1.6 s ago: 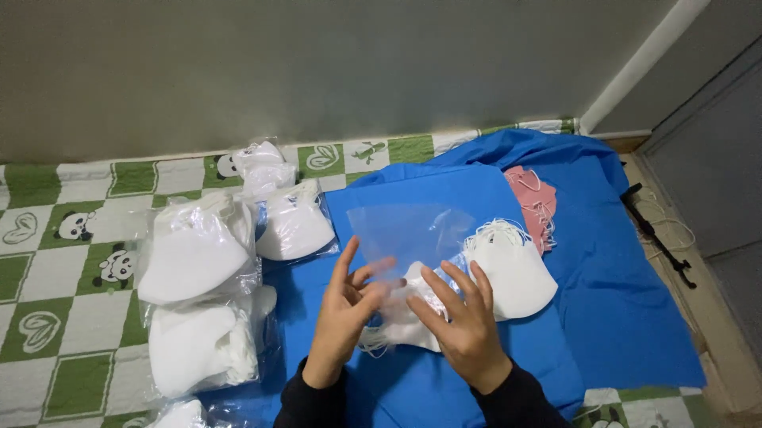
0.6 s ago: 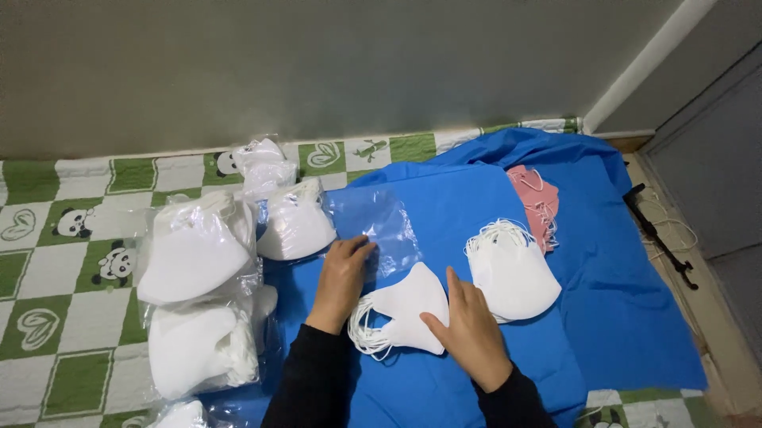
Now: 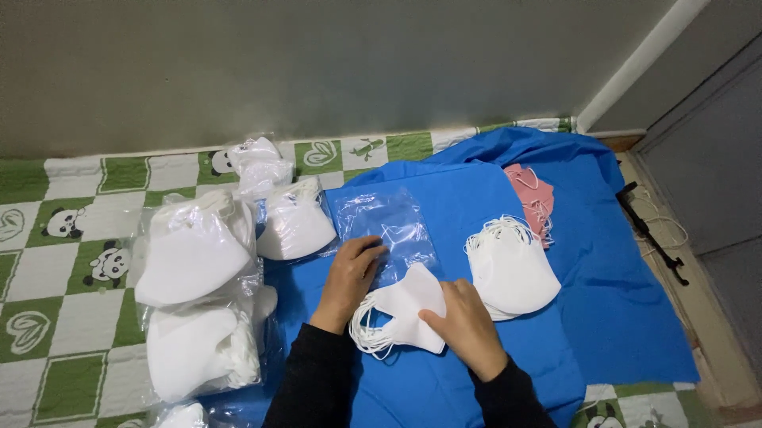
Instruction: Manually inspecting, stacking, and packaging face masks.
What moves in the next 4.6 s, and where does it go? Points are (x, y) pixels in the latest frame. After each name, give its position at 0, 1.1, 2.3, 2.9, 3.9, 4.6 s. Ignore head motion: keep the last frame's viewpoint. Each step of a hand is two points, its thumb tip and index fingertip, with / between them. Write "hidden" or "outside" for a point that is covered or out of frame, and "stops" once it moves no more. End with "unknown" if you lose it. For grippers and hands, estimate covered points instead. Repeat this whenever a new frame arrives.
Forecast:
clear plastic bag: (383, 233) (384, 229) (393, 224) (395, 222) (395, 224) (388, 225)
small stack of white masks: (405, 311) (397, 300) (402, 274) (403, 267) (406, 235) (407, 237)
left hand: (378, 264)/(384, 248) (378, 257)/(382, 249) (369, 262)/(371, 258) (363, 262)/(362, 257) (373, 266)/(376, 271) (379, 281)/(384, 247)
right hand: (424, 314)/(440, 290) (417, 296)/(398, 274) (421, 310)/(401, 270) (417, 298)/(399, 264) (407, 265)/(387, 230) (407, 272)/(409, 239)

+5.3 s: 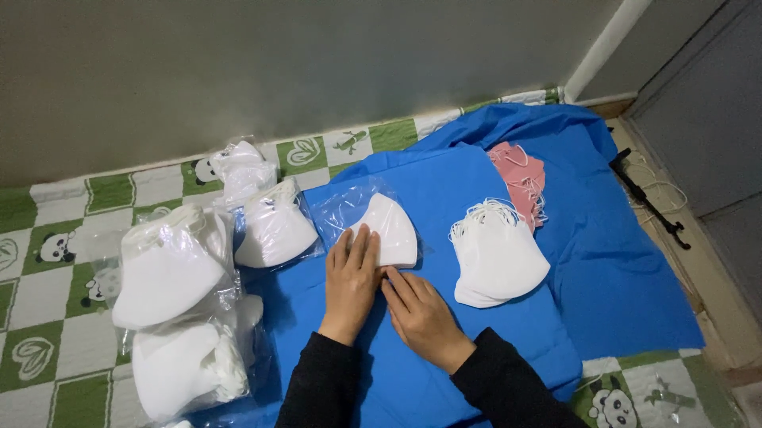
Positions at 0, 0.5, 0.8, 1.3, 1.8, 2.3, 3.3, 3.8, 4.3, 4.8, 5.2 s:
clear plastic bag: (367, 226) (370, 228) (373, 232) (375, 233) (376, 233) (373, 232) (376, 235) (382, 237) (383, 241) (381, 244) (379, 246)
left hand: (383, 266)/(375, 234) (386, 261)/(382, 235) (383, 269)/(378, 245) (370, 273)/(376, 251) (381, 283)/(377, 275) (378, 279)/(376, 279) (385, 294)/(378, 283) (383, 295)/(373, 297) (368, 288)/(362, 289) (359, 277)/(353, 277) (358, 278)/(332, 251)
right hand: (392, 307)/(384, 281) (384, 313)/(382, 294) (389, 319)/(382, 294) (409, 300)/(400, 284) (431, 258)/(433, 260) (437, 248)/(438, 254) (446, 267)/(440, 278) (425, 277)/(428, 288) (426, 278)/(423, 279) (416, 263)/(420, 263) (412, 263)/(427, 230)

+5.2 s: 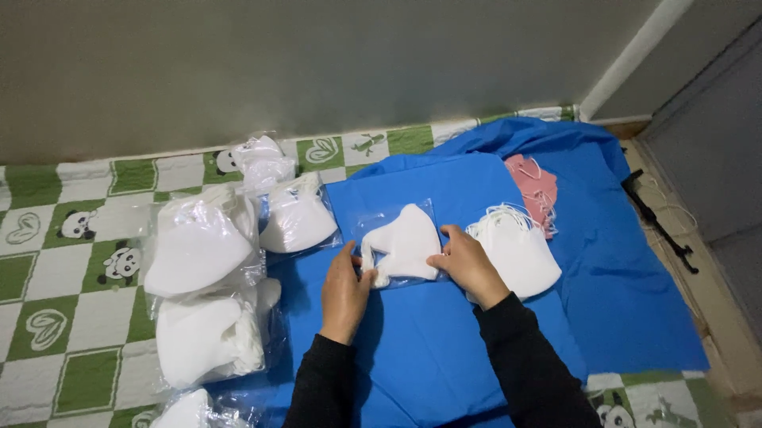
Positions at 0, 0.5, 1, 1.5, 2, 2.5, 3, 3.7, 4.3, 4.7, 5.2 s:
clear plastic bag: (398, 243) (411, 240) (313, 208) (304, 211) stops
small stack of white masks: (402, 244) (413, 240) (320, 206) (305, 210) stops
white face mask: hidden hidden hidden hidden hidden hidden hidden (478, 271) (411, 254) (409, 251) (411, 245)
left hand: (374, 273)/(350, 245) (369, 259)/(347, 230) (392, 270)/(397, 265) (393, 272)/(395, 266) (394, 272)/(395, 257) (394, 274)/(396, 259) (395, 274)/(397, 260) (419, 303)/(391, 232) (368, 264)/(368, 252) stops
right hand: (428, 262)/(443, 232) (440, 264)/(444, 247) (345, 220)/(356, 186) (354, 222)/(360, 187) (542, 278)/(583, 256) (537, 278)/(565, 248) (505, 302)/(511, 277) (513, 300)/(510, 285) (442, 248)/(439, 221) (458, 253)/(456, 232) (518, 296)/(519, 274)

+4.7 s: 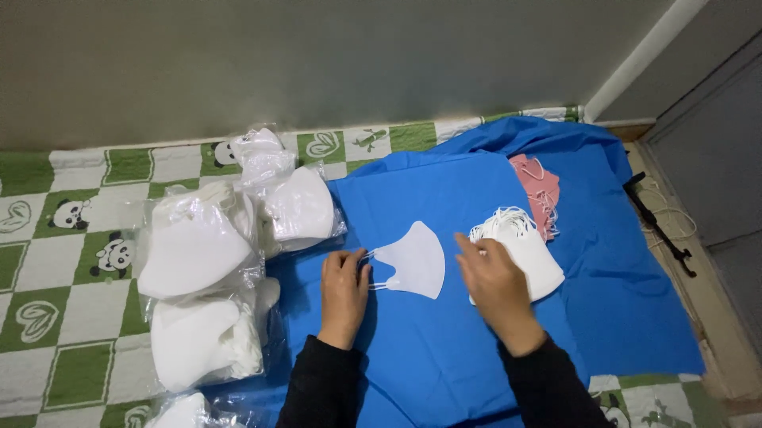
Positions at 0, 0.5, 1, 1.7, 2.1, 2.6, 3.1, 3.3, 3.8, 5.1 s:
white face mask: hidden hidden (525, 258) (435, 280) (424, 261) (415, 262) (417, 256) stops
white face mask: hidden hidden hidden hidden hidden hidden hidden hidden (516, 259) (427, 269)
left hand: (367, 265)/(364, 252) (364, 267)/(365, 256) (387, 271)/(382, 248) (388, 279)/(389, 264) (363, 267)/(365, 253) (363, 268)/(365, 251) (368, 263)/(366, 251) (368, 265)/(362, 246) (367, 266)/(362, 248) (366, 266)/(366, 253)
right hand: (459, 256)/(458, 235) (517, 300)/(519, 278) (543, 288)/(541, 275) (467, 285)/(466, 257) (453, 262)/(444, 244) (444, 264)/(431, 243) (478, 273)/(475, 249) (509, 308)/(521, 272) (520, 305)/(520, 283) (458, 267)/(458, 240)

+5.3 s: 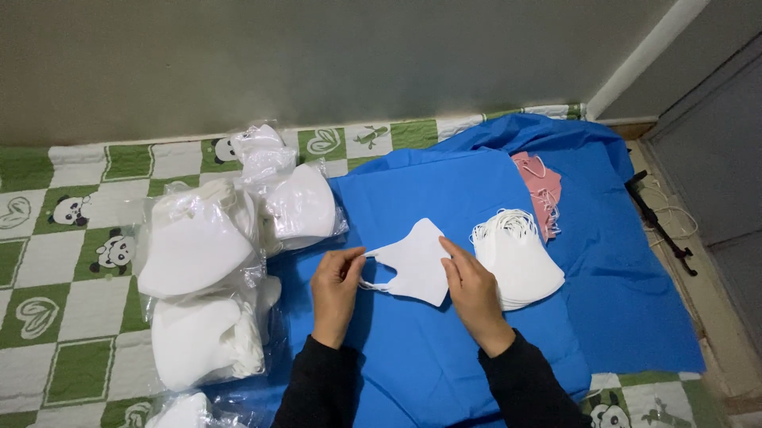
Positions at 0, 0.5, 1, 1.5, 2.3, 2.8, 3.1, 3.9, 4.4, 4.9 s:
white face mask: hidden hidden hidden hidden (521, 257) (545, 256) (488, 299) (420, 261) (411, 259) (412, 261)
left hand: (363, 259)/(363, 250) (362, 264)/(364, 251) (363, 265)/(365, 250) (365, 264)/(359, 244) (366, 265)/(359, 245) (377, 263)/(367, 238) (406, 326)/(395, 242) (366, 266)/(368, 256) (358, 261)/(363, 252) (371, 264)/(363, 251)
right hand: (446, 257)/(441, 234) (440, 262)/(429, 248) (446, 268)/(432, 249) (511, 296)/(517, 270) (529, 298)/(521, 265) (588, 284)/(585, 266) (523, 318)/(514, 294) (446, 257)/(444, 230) (439, 256)/(429, 239) (442, 260)/(429, 243)

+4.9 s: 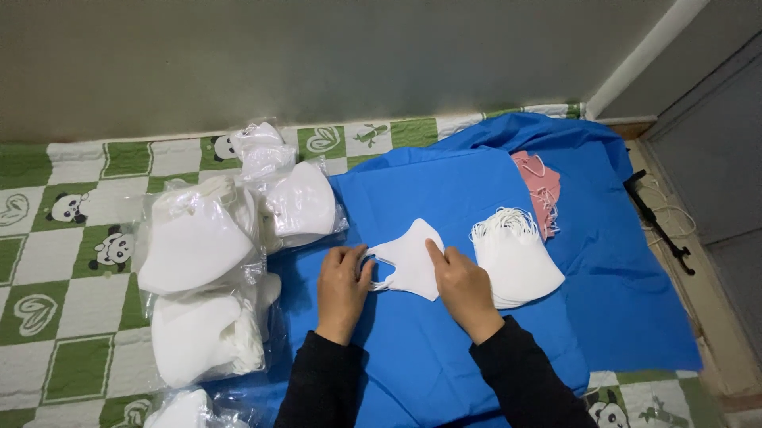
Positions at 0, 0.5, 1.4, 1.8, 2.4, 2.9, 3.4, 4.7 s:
white face mask: hidden hidden (532, 253) (482, 299) (424, 258) (413, 258) stops
left hand: (372, 262)/(365, 249) (369, 262)/(359, 244) (379, 262)/(370, 243) (415, 331)/(406, 244) (372, 264)/(371, 249) (365, 260)/(368, 245) (364, 264)/(369, 245) (375, 265)/(373, 241)
right hand: (443, 259)/(430, 241) (499, 279)/(502, 250) (560, 285)/(560, 269) (512, 310)/(505, 286) (453, 256)/(451, 233) (443, 258)/(430, 238) (446, 258)/(427, 238) (507, 304)/(515, 274)

